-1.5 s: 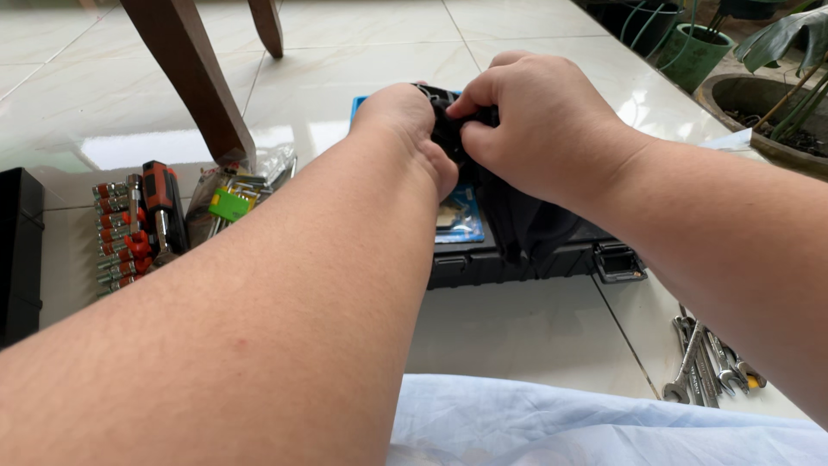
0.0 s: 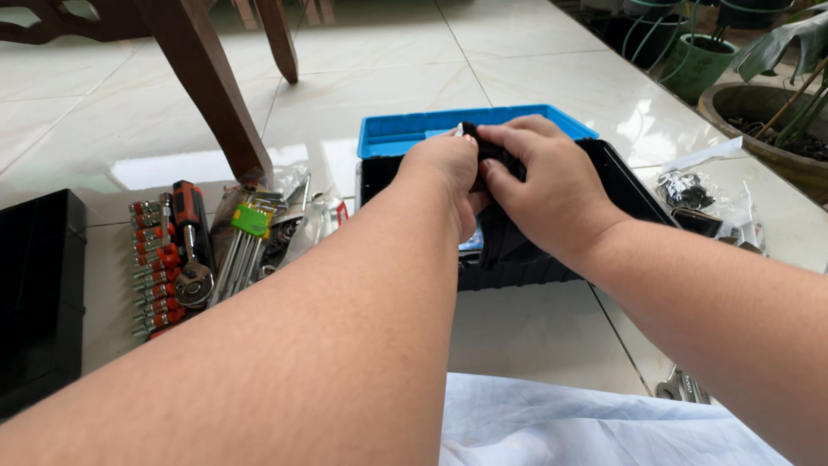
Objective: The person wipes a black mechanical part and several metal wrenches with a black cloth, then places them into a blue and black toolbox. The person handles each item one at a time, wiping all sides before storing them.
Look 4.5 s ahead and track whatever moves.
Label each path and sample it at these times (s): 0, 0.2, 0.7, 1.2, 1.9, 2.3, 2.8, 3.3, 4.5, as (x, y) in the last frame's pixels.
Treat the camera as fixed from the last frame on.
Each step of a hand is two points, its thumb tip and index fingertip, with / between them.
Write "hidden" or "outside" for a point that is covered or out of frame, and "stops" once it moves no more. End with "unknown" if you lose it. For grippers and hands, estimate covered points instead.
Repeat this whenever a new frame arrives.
black cloth: (502, 227) (535, 257) (570, 264) (551, 280) (560, 269) (564, 270) (553, 280) (577, 285) (573, 185)
black slotted plastic bracket: (466, 137) (476, 137) (520, 155) (504, 165) (520, 168) (522, 177) (503, 162) (505, 153) (516, 14)
left hand: (476, 130)/(487, 125) (478, 136)/(498, 139) (528, 163)/(535, 141) (505, 165)/(519, 157) (505, 159)/(530, 158) (472, 135)/(532, 157) (479, 146)/(509, 169) (526, 139)/(527, 143) (545, 3)/(531, 17)
right hand: (485, 165)/(478, 128) (510, 165)/(503, 134) (562, 170)/(563, 126) (533, 200)/(522, 168) (544, 177)/(536, 150) (552, 178)/(547, 156) (522, 205)/(510, 188) (541, 193)/(532, 172) (562, 54)/outside

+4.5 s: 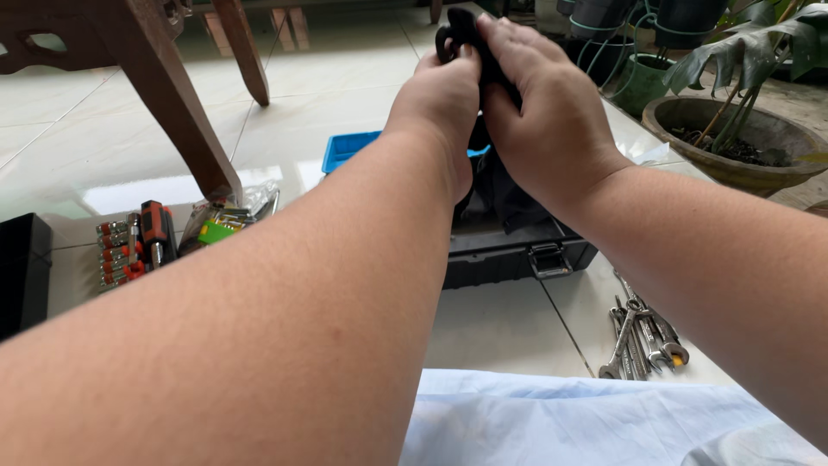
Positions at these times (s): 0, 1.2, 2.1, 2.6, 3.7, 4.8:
black cloth: (507, 194) (496, 264) (514, 265) (499, 225) (543, 255) (494, 259)
black slotted plastic bracket: (450, 45) (416, 112) (419, 115) (438, 114) (427, 142) (402, 168)
left hand: (472, 38)/(465, 47) (433, 103)/(450, 97) (435, 106)/(452, 108) (475, 118)/(469, 119) (408, 133)/(418, 142) (354, 159)/(360, 162)
right hand: (488, 81)/(482, 17) (462, 138)/(448, 103) (475, 149)/(466, 109) (472, 116)/(469, 101) (496, 145)/(486, 127) (442, 167)/(444, 172)

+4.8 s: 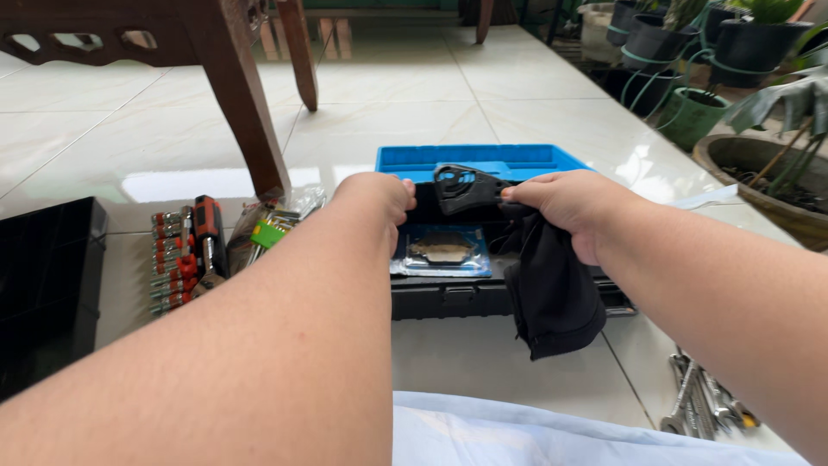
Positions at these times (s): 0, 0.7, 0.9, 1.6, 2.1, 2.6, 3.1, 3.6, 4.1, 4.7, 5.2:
black cloth: (554, 287) (535, 297) (527, 297) (514, 229) (560, 239) (565, 259) (540, 255) (549, 253) (579, 259) (553, 273) (576, 263)
black slotted plastic bracket: (466, 190) (426, 255) (426, 255) (426, 255) hidden hidden hidden hidden hidden hidden hidden
black slotted plastic bracket: hidden (308, 254) (310, 255) (425, 172) (537, 146) (512, 162) (512, 134) (522, 169) (549, 176) (510, 153) (511, 163)
left hand: (424, 179)/(429, 183) (330, 223)/(330, 232) (325, 227)/(322, 236) (409, 186)/(409, 178) (529, 168)/(533, 157) (514, 175)/(519, 165) (505, 168)/(515, 158) (518, 187)/(526, 177) (519, 198)/(537, 189) (494, 175)/(500, 164) (498, 179)/(509, 174)
right hand: (507, 192)/(506, 197) (467, 236)/(472, 240) (459, 229)/(463, 236) (510, 158)/(507, 152) (548, 154)/(533, 132) (540, 169)/(523, 158) (533, 167)/(515, 152) (539, 159)/(523, 144) (561, 149)/(545, 136) (542, 183)/(525, 170) (561, 165)/(537, 154)

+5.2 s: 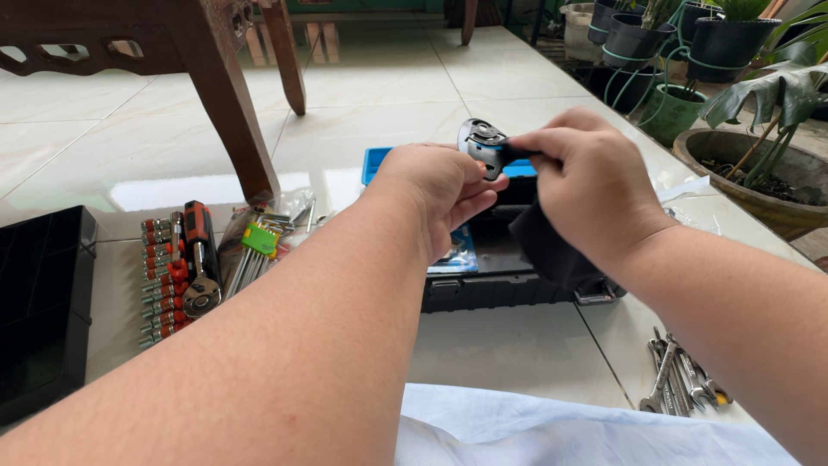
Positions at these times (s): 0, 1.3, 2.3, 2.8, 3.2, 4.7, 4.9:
black cloth: (554, 249) (531, 243) (517, 271) (523, 259) (550, 235) (510, 279) (506, 272)
black slotted plastic bracket: (483, 148) (477, 175) (457, 158) (456, 149) (492, 161) (454, 153) (465, 154)
left hand: (477, 169)/(488, 164) (469, 157)/(457, 155) (441, 145)/(444, 153) (447, 136)/(450, 144) (477, 133)/(468, 140) (442, 149)/(436, 129) (452, 149)/(464, 140)
right hand: (537, 154)/(514, 145) (512, 160)/(501, 149) (502, 194)/(473, 185) (504, 181)/(483, 170) (526, 137)/(508, 121) (496, 193)/(490, 180) (499, 186)/(486, 173)

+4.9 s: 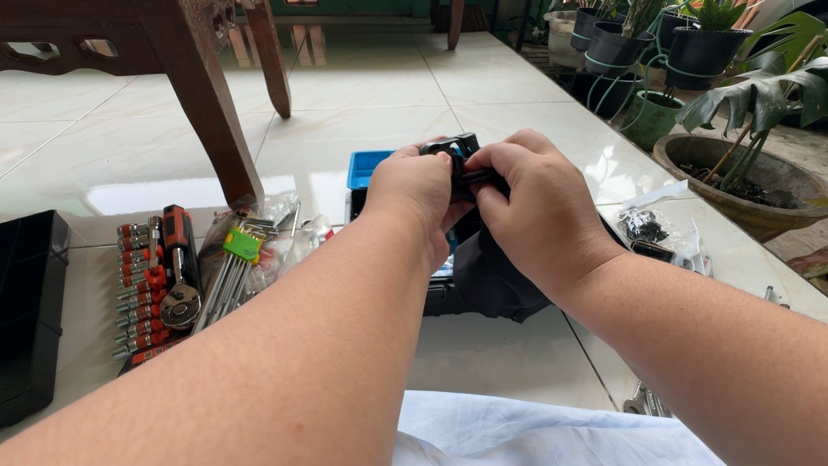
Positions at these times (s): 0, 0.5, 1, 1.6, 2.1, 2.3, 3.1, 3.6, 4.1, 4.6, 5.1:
black cloth: (494, 274) (519, 263) (519, 259) (505, 255) (494, 263) (521, 264) (530, 244) (512, 278) (528, 303) (518, 294) (517, 278)
black slotted plastic bracket: (453, 155) (461, 167) (463, 174) (475, 178) (425, 160) (438, 157) (466, 192) (444, 175) (430, 189) (443, 215) (443, 208)
left hand: (440, 151)/(452, 142) (453, 153)/(470, 146) (467, 165)/(482, 169) (451, 164)/(466, 168) (401, 155)/(417, 145) (408, 159)/(418, 144) (444, 182)/(458, 191) (426, 169)/(444, 180) (406, 186)/(416, 175) (356, 196)/(359, 189) (365, 195)/(367, 188)
right hand: (487, 187)/(474, 174) (489, 157)/(482, 146) (481, 165)/(459, 155) (497, 155)/(477, 149) (487, 182)/(461, 171) (510, 173)/(490, 161) (514, 129)/(524, 120) (484, 190)/(471, 178) (465, 216)/(463, 225) (475, 227)/(478, 241) (460, 208)/(466, 208)

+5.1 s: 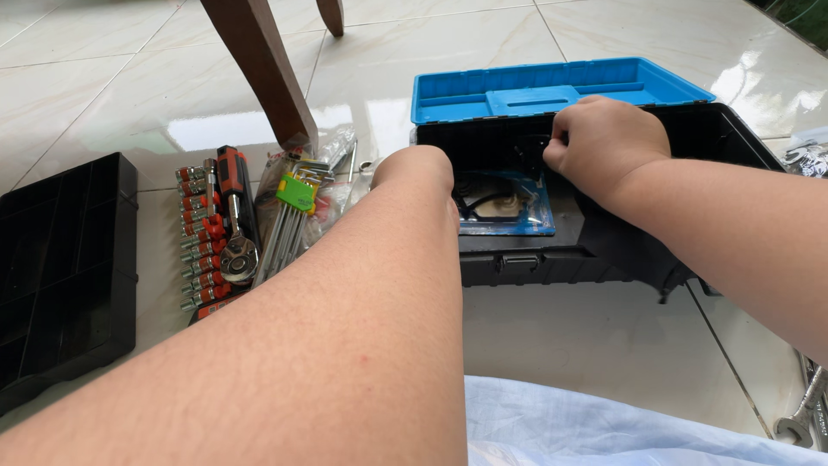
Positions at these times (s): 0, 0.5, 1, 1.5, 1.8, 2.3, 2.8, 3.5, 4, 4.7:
black cloth: (627, 246) (576, 246) (586, 237) (651, 223) stops
black slotted plastic bracket: (530, 151) (474, 200) (461, 204) stops
clear plastic bag with red label: (339, 202) (339, 202) (339, 202) (339, 202) (339, 202) (339, 202) (347, 201) (295, 180) (301, 175) (301, 175)
left hand: (434, 135)/(437, 127) (440, 134)/(444, 127) (442, 142)/(447, 138) (350, 84)/(357, 81) (257, 196)/(265, 195) (326, 254)/(325, 253) (334, 221)/(352, 234) (337, 235)/(318, 218) (346, 245)/(340, 256) (363, 252)/(340, 242)
right hand: (552, 151)/(559, 152) (505, 225)/(495, 216) (511, 189)/(508, 189) (516, 221)/(513, 223) stops

